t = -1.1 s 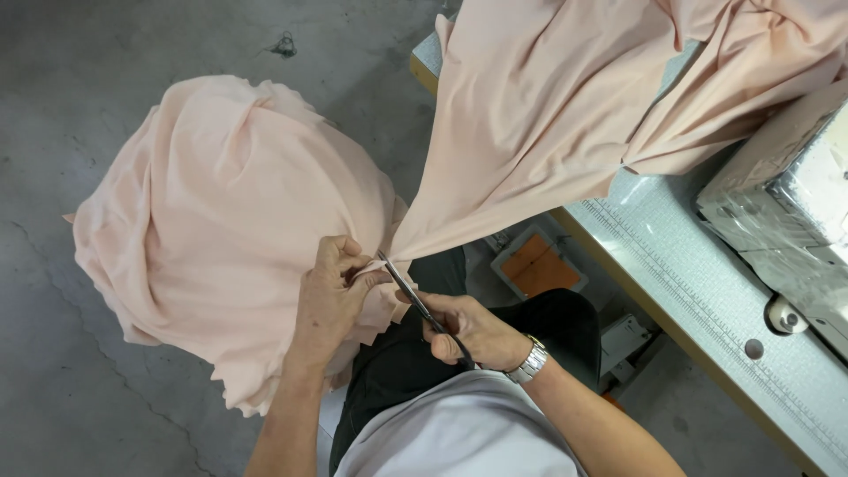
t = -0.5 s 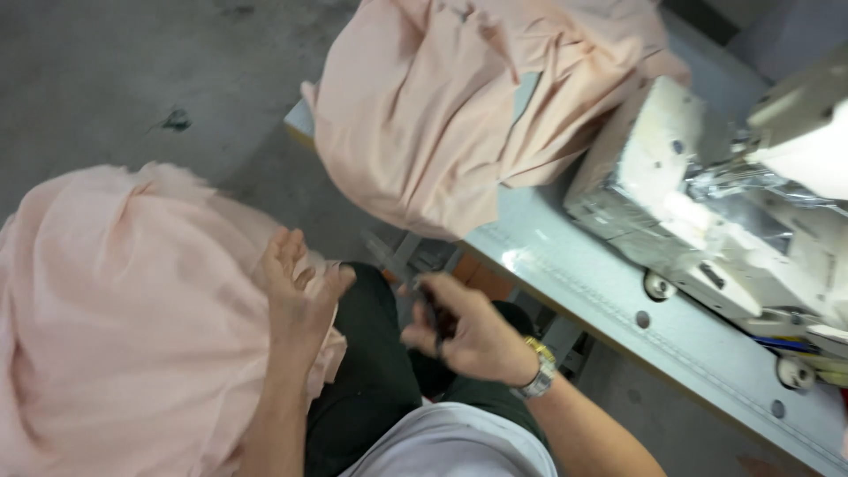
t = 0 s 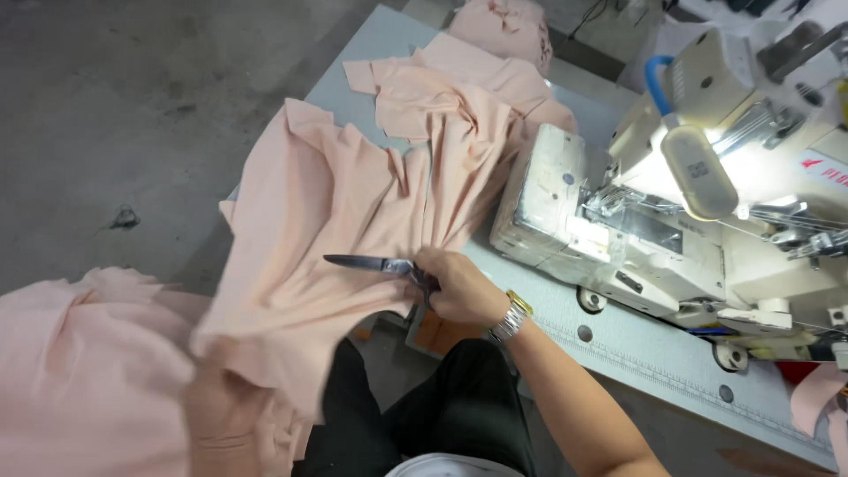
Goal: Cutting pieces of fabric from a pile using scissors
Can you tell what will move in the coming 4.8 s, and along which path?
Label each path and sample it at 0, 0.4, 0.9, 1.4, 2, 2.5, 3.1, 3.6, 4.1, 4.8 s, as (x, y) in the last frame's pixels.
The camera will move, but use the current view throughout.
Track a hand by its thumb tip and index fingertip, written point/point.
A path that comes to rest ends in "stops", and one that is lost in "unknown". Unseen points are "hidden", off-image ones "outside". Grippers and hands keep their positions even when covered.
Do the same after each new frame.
black-handled scissors: (395, 268) (377, 233) (285, 396) (346, 416) (335, 414) (404, 250) (322, 304) (278, 378) (336, 420) (305, 454)
pink fabric piece: (318, 252) (77, 277) (76, 439) (83, 414) (83, 414) (83, 414) hidden hidden hidden hidden
pink fabric piece: (464, 146) (441, 156) (369, 219) (376, 217) (359, 204) (342, 229) (15, 380) (86, 454) (94, 438) (94, 438)
pink fabric piece: (490, 73) (490, 73) (490, 73) (490, 73) (490, 73) (490, 73) (412, 196) (384, 221) (382, 232) (385, 235)
left hand: (233, 338)/(240, 318) outside outside (284, 407)/(281, 415) (284, 390)/(280, 375) (309, 320)/(319, 305) unknown
right hand: (406, 291)/(417, 282) (364, 274)/(370, 274) (321, 400)/(295, 400) outside/(333, 415) (341, 473)/(315, 423) (425, 284)/(422, 273) (322, 337)/(308, 332) (306, 396)/(305, 395) (328, 467)/(311, 400) outside/(280, 458)

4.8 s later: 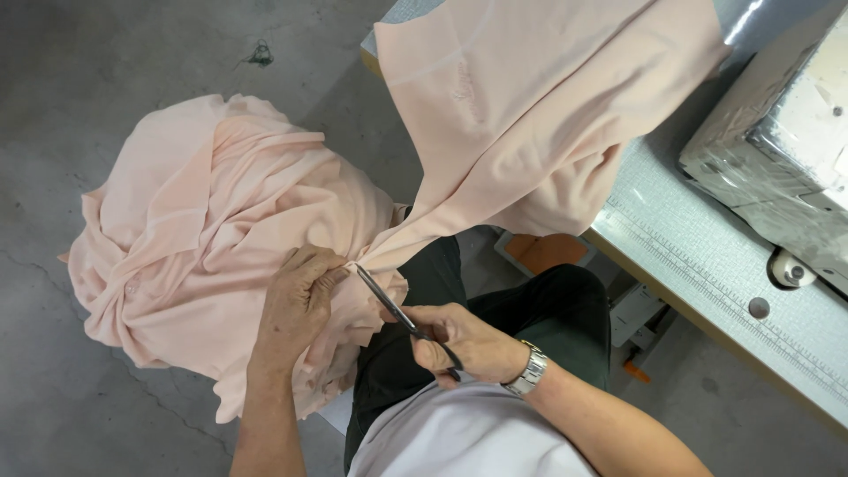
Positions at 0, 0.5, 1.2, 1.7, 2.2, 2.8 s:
black-handled scissors: (405, 322) (398, 314) (562, 179) outside (427, 5) (352, 342)
pink fabric piece: (543, 113) (553, 110) (558, 69) (511, 190) outside (174, 291)
left hand: (337, 272)/(350, 268) (353, 271)/(354, 278) (459, 172)/(468, 157) (236, 109)/(263, 82) outside (151, 378)/(117, 346)
right hand: (419, 350)/(379, 316) (392, 357)/(374, 299) (577, 225)/(599, 200) (824, 97)/outside (345, 79)/outside (360, 355)/(335, 303)

